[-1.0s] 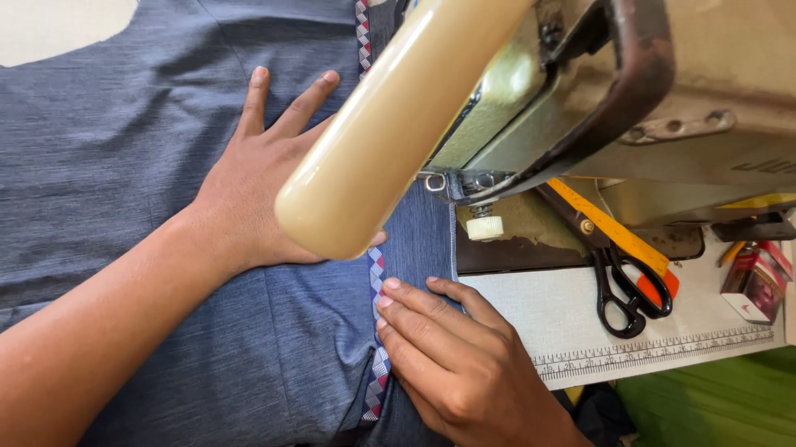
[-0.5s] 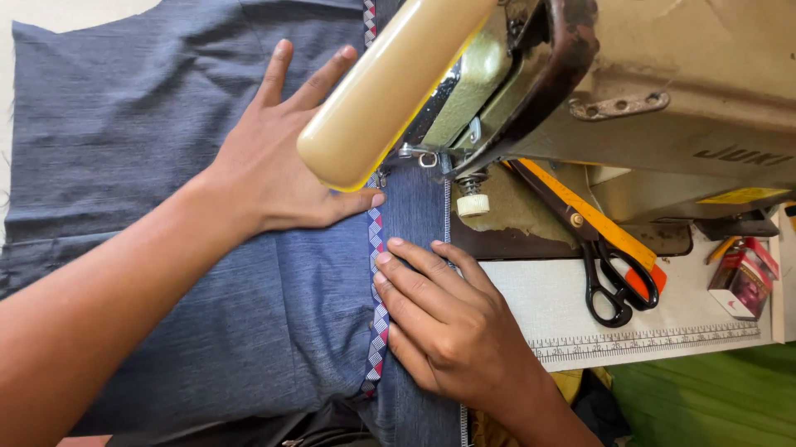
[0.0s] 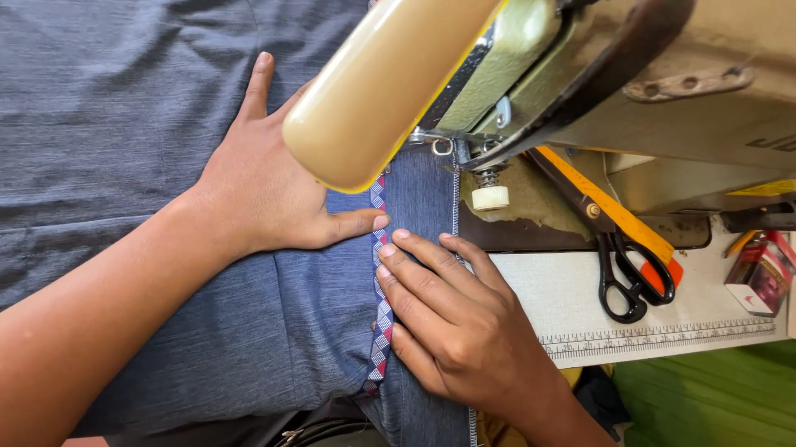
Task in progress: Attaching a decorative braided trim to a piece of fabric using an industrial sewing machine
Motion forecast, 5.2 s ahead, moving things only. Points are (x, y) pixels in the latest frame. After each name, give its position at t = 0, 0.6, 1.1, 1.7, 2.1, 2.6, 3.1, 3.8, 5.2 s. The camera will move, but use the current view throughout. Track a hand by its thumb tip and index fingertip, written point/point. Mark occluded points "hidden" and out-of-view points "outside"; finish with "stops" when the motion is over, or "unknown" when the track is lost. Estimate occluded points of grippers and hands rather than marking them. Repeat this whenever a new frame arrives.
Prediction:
blue denim fabric: (236, 273) (230, 258) (203, 216) (150, 280) (224, 258) (258, 249) (256, 249) (249, 255) (241, 297)
red, white and blue patterned trim: (379, 242) (379, 260) (367, 226) (346, 285) (370, 281) (381, 265) (377, 252) (372, 258) (370, 272)
left hand: (383, 222)/(386, 126) (360, 206)/(384, 100) (381, 213)/(355, 124) (315, 405)/(353, 351) (341, 396)/(371, 375) (372, 406)/(390, 374) (371, 402)/(390, 368) (360, 414)/(373, 405) (377, 242)/(357, 172)
right hand: (388, 318)/(379, 282) (383, 307)/(378, 266) (364, 367)/(367, 257) outside (395, 394)/(402, 346) (391, 386)/(390, 343) (401, 401)/(391, 365) (395, 421)/(387, 368) (396, 413)/(377, 388)

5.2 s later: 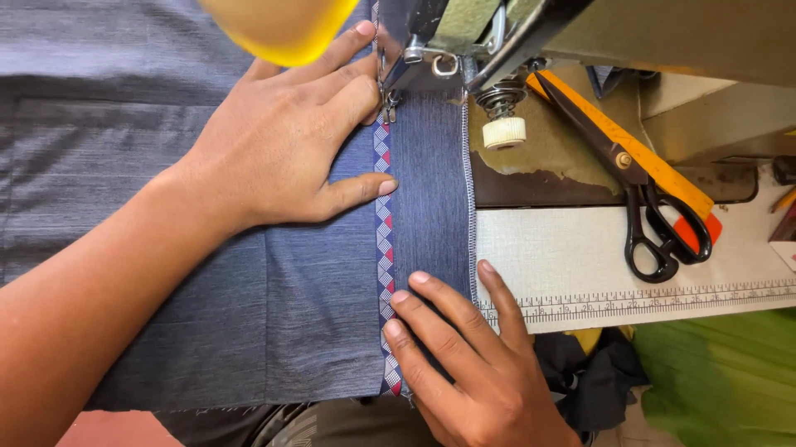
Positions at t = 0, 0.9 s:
left hand: (391, 188)/(368, 110) (393, 183)/(378, 84)

